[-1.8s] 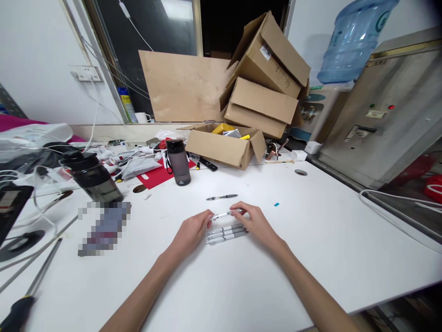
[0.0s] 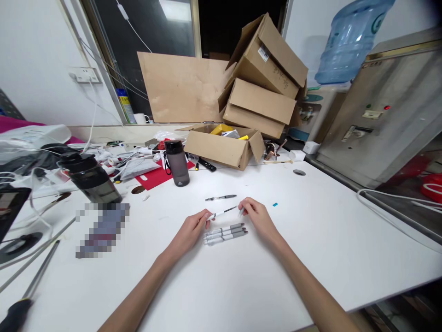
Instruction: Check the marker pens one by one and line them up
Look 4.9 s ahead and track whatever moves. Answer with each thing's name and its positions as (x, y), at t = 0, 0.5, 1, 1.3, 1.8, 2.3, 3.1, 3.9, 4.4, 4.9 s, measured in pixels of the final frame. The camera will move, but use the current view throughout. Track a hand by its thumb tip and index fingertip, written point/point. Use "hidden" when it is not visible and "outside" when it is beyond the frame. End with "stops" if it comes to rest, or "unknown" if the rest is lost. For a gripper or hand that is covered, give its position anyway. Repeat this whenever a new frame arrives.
thin black ink refill: (231, 208) (230, 211) (231, 209) (235, 202) (235, 194) (238, 197) stops
right hand: (244, 203)/(242, 211) (235, 206)/(237, 220) (240, 203)/(241, 216) (246, 197)/(247, 210) (247, 198)/(243, 197) stops

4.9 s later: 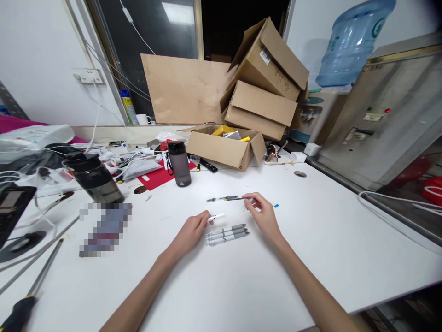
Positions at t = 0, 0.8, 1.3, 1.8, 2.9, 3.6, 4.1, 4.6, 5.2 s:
thin black ink refill: (239, 198) (239, 197) (239, 198) (240, 202) (231, 213) stops
right hand: (247, 200)/(243, 199) (246, 199)/(243, 198) (251, 194)/(251, 206) (254, 192)/(253, 212) (237, 211)/(233, 213) (237, 209)/(233, 215) (245, 203)/(241, 202) (245, 200)/(244, 201) (239, 208)/(237, 206)

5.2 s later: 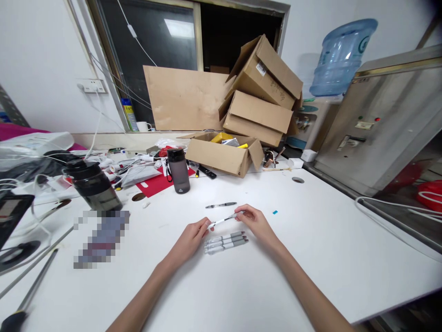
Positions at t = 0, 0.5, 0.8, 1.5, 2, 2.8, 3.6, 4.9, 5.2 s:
white pen with grey grip: (220, 221) (222, 222) (223, 223) (224, 226) (224, 228) stops
right hand: (237, 215)/(236, 213) (235, 218)/(233, 216) (234, 219)/(232, 217) (235, 219)/(230, 219) stops

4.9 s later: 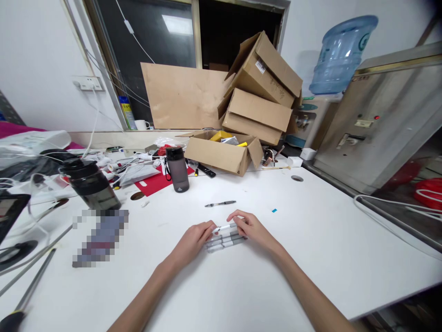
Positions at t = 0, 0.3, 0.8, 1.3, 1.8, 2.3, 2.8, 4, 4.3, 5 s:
white pen with grey grip: (225, 227) (226, 226) (217, 234) (211, 244) (244, 209) (257, 211) (255, 211) (256, 211) (246, 208) (232, 231)
left hand: (214, 225)/(210, 240) (215, 226)/(215, 239) (214, 219)/(217, 225) (224, 230)/(226, 240) (219, 228)/(224, 232) (209, 223)/(213, 227) (211, 228)/(216, 233) (211, 231)/(217, 234) (213, 224)/(219, 223) (221, 227)/(219, 233)
right hand: (234, 217)/(229, 223) (235, 215)/(230, 220) (226, 235)/(221, 235) (227, 226)/(223, 226) (260, 194)/(258, 199) (272, 193)/(273, 201) (271, 195)/(271, 197) (271, 195)/(269, 198) (245, 211)/(244, 209) (228, 232)/(224, 227)

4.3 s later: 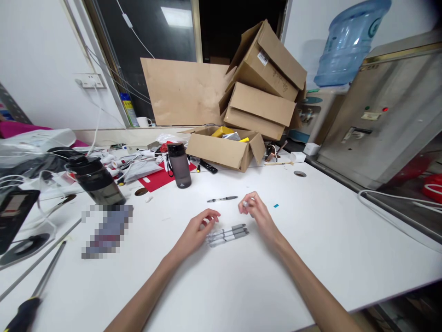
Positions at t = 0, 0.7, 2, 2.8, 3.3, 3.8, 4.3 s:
white pen with grey grip: (247, 203) (232, 226) (223, 228) stops
black and clear pen: (222, 199) (222, 199) (222, 199) (222, 199) (223, 198) (225, 211) (224, 215)
left hand: (215, 219)/(221, 218) (222, 222)/(220, 227) (210, 229)/(210, 231) (210, 219)/(212, 224) (219, 198)/(219, 200) (218, 212)/(219, 214) (214, 219)/(218, 219)
right hand: (246, 205)/(245, 204) (229, 226)/(225, 221) (238, 220)/(236, 224) (239, 217)/(236, 223) (240, 214)/(236, 219) (236, 211)/(231, 212) (237, 212)/(233, 219)

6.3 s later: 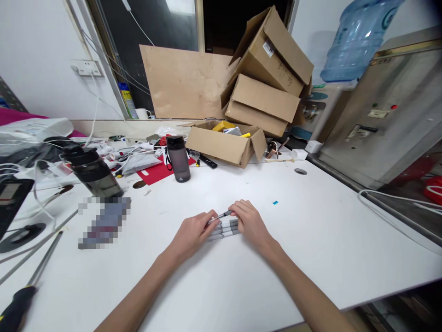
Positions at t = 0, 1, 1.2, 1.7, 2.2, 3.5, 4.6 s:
left hand: (218, 220)/(215, 226) (223, 222)/(209, 237) (216, 218)/(211, 227) (220, 221)/(212, 235) (222, 222)/(210, 236) (218, 220)/(222, 222) (215, 218)/(217, 229)
right hand: (240, 213)/(230, 218) (237, 213)/(232, 221) (231, 213)/(227, 216) (241, 216)/(235, 223) (242, 216)/(234, 223) (227, 216)/(225, 219) (227, 216)/(224, 213)

